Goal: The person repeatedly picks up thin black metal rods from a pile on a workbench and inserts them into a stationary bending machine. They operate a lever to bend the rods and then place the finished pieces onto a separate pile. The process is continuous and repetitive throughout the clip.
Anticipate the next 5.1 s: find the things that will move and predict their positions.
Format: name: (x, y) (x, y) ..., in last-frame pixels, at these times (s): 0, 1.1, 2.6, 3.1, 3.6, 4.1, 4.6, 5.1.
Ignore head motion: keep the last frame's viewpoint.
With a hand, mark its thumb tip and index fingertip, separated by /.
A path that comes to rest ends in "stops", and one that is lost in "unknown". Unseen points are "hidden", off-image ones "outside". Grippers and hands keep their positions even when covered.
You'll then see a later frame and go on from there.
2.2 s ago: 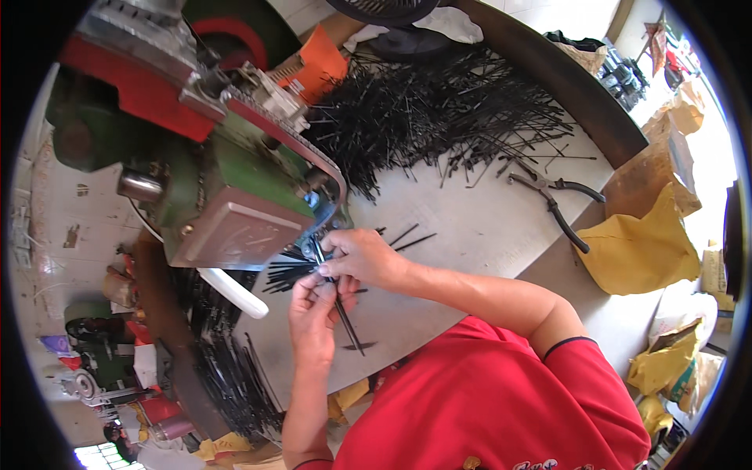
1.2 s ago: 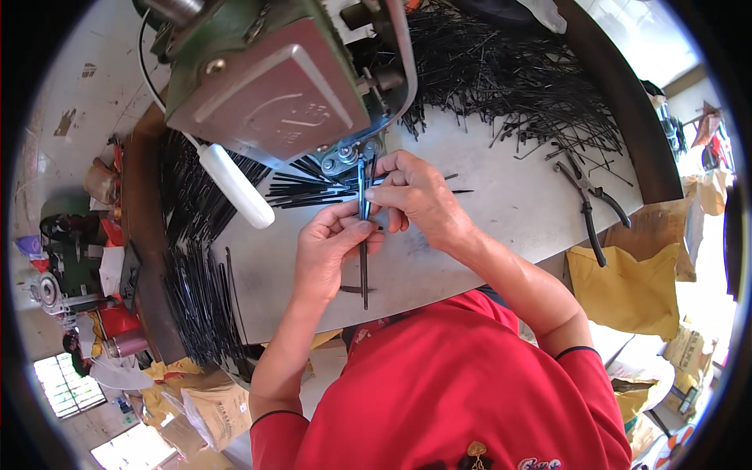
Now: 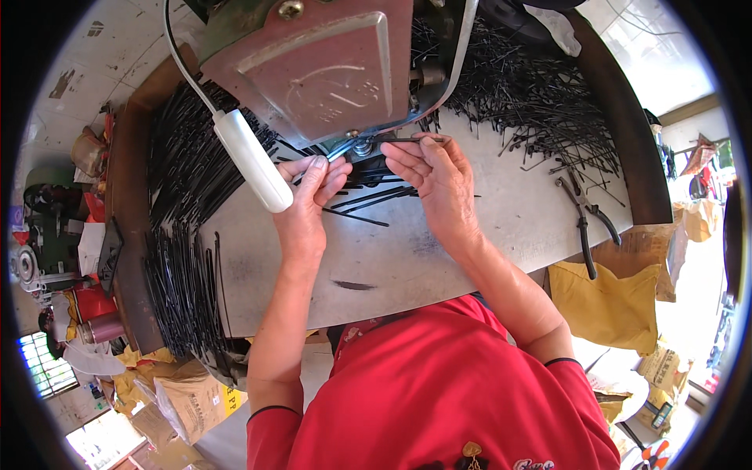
folding black metal rib: (355, 142) (361, 144) (349, 217) (345, 220) (357, 227) (383, 228) (379, 225) (382, 219)
thin black wire rod: hidden hidden (409, 230) (412, 224) (421, 226) (430, 230) (435, 224) (431, 221)
left hand: (318, 160)/(314, 160) (291, 150)/(299, 146) (356, 150)/(354, 144) (355, 150)/(352, 145) (361, 169)/(354, 171) (371, 167)/(361, 172) (372, 168)/(360, 169) (370, 162)/(355, 165)
right hand: (432, 136)/(418, 138) (444, 143)/(437, 138) (376, 148)/(372, 155) (373, 147)/(366, 152) (385, 166)/(385, 177) (391, 169)/(382, 174) (391, 165)/(381, 172) (388, 161)/(376, 167)

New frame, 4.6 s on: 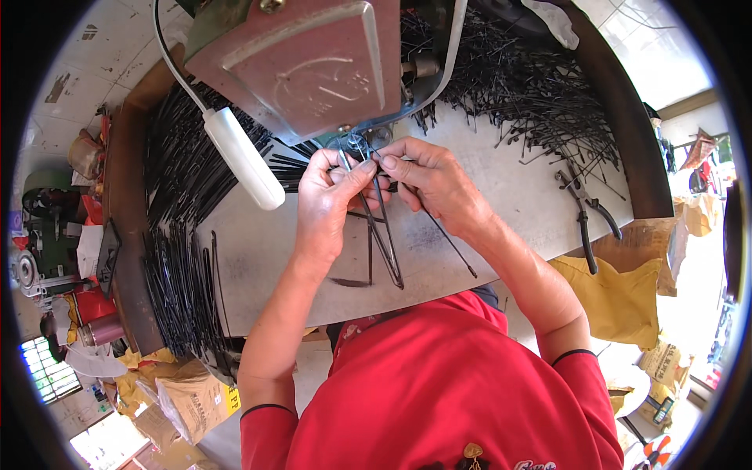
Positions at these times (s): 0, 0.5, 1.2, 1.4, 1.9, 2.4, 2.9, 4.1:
thin black wire rod: (432, 220) (429, 217) (425, 213) (423, 213) (421, 211) (415, 207) (416, 213) (415, 214)
left hand: (367, 164)/(355, 165) (365, 158)/(351, 160) (365, 155)/(351, 158) (360, 157)/(347, 161) (363, 153)/(349, 159) (359, 146)/(344, 152) (362, 150)/(346, 155) (358, 149)/(340, 152)
right hand: (387, 160)/(377, 168) (384, 156)/(372, 163) (381, 154)/(371, 163) (381, 152)/(369, 160) (382, 153)/(371, 161) (376, 151)/(367, 159) (380, 153)/(371, 163) (374, 151)/(371, 167)

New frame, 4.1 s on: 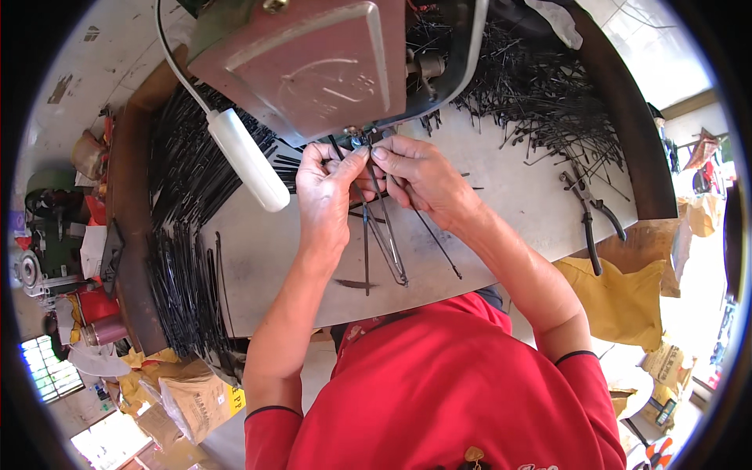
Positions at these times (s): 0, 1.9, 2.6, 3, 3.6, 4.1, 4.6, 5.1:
short black metal strut: hidden (342, 165) (354, 146) stops
left hand: (362, 151)/(345, 154) (335, 181)/(341, 169) (348, 153)/(350, 139) stops
right hand: (378, 153)/(375, 169) (484, 194)/(480, 186) (384, 166)/(391, 160) (393, 165)/(393, 155) (392, 164)/(391, 156) (381, 170)/(386, 164) (384, 161)/(392, 155) (382, 162)/(389, 155)

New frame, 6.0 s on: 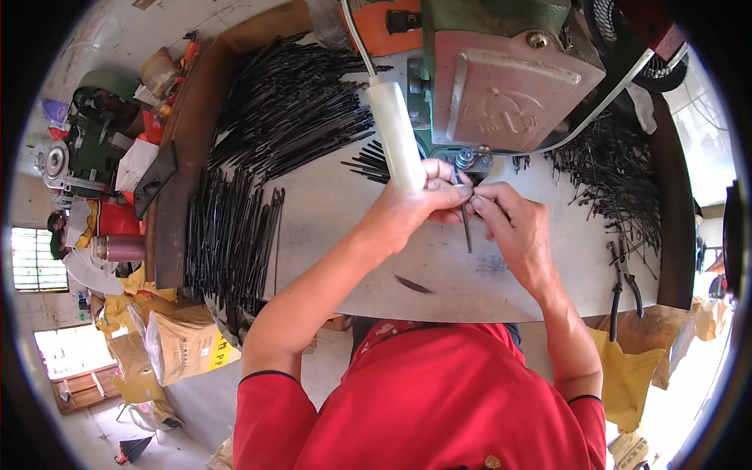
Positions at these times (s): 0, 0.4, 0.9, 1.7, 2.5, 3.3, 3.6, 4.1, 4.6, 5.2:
short black metal strut: (465, 217) (515, 218) (496, 226) (480, 194) (476, 194) (480, 195) (479, 195) (476, 194) (482, 192) (473, 193)
folding black metal rib: hidden hidden hidden (429, 221) (441, 224) (430, 228) (427, 225) (436, 228) (434, 227) (452, 230)
left hand: (466, 184)/(466, 183) (413, 182)/(416, 177) (376, 132)/(372, 119) (453, 165)/(454, 154) (455, 165)/(453, 153) (452, 168)/(450, 154) (452, 169)/(452, 154) (454, 169)/(455, 154) (455, 166)/(452, 156) (456, 200)/(452, 191)
right hand: (481, 201)/(478, 193) (505, 218)/(505, 217) (489, 215)/(483, 216) (476, 176)/(467, 178) stops

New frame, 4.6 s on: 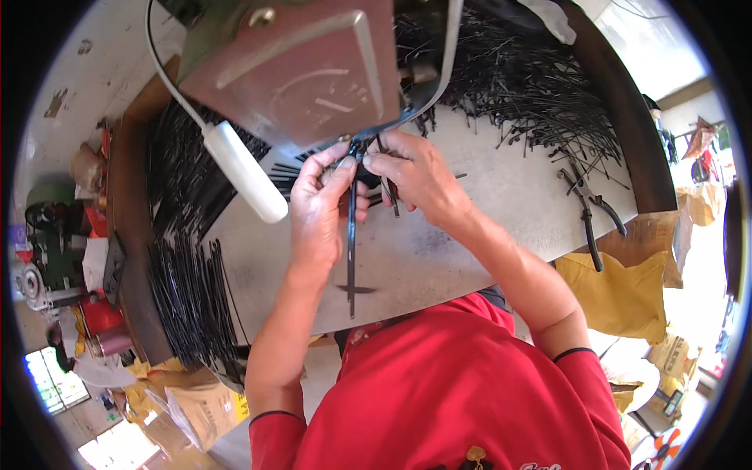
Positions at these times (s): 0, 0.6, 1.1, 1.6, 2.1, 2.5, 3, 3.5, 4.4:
short black metal strut: (387, 176) (376, 182) (371, 180) hidden hidden hidden hidden hidden hidden
folding black metal rib: (351, 230) (369, 227) (367, 229) (354, 161) (342, 152) (352, 143) (327, 171) (336, 233) (347, 228)
left hand: (348, 163)/(347, 152) (359, 196)/(358, 187) (363, 213)/(360, 194) (314, 185)/(307, 173) (313, 162)/(304, 163) (309, 160)/(301, 155) (274, 162)/(284, 156) (307, 169)/(311, 165) (349, 156)/(349, 152)
right hand: (368, 163)/(370, 173) (367, 165)/(368, 172) (358, 174)/(361, 171) (410, 134)/(402, 142) (419, 129)/(404, 136) (412, 111)/(400, 120) (475, 136)/(473, 133) (524, 138)/(522, 126) (366, 160)/(368, 165)

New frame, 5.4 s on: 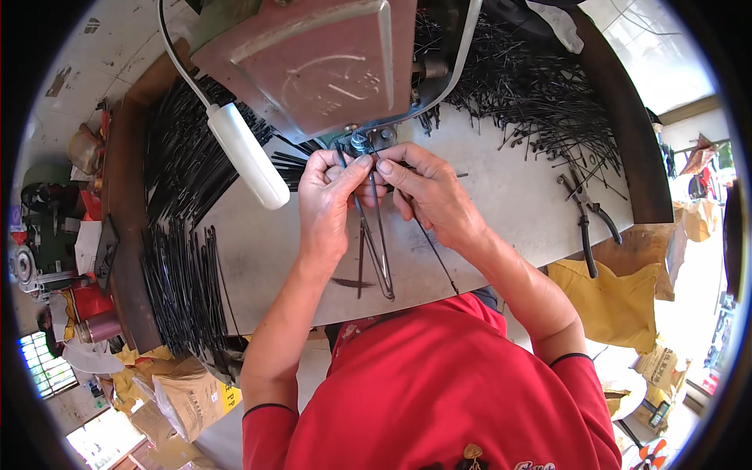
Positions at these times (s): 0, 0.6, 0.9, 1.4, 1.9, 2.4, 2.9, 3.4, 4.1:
folding black metal rib: (372, 226) (378, 208) (381, 208) (383, 207) (381, 210) (372, 219) (333, 249) hidden hidden
thin black wire rod: (423, 230) (421, 210) (412, 216) (413, 217) (411, 219) (410, 226) (391, 253) hidden hidden
left hand: (364, 158)/(352, 162) (359, 143)/(344, 149) (357, 144)/(345, 150) (360, 145)/(346, 151) (359, 149)/(345, 152) (362, 155)/(345, 160) (320, 182)/(310, 184) (242, 234)/(232, 215) (422, 196)/(422, 192)
right hand: (388, 163)/(378, 168) (379, 148)/(369, 155) (377, 150)/(366, 156) (382, 152)/(371, 160) (380, 153)/(370, 164) (381, 157)/(368, 167) (355, 183)/(345, 197) (468, 186)/(467, 177) (519, 159)/(511, 145)

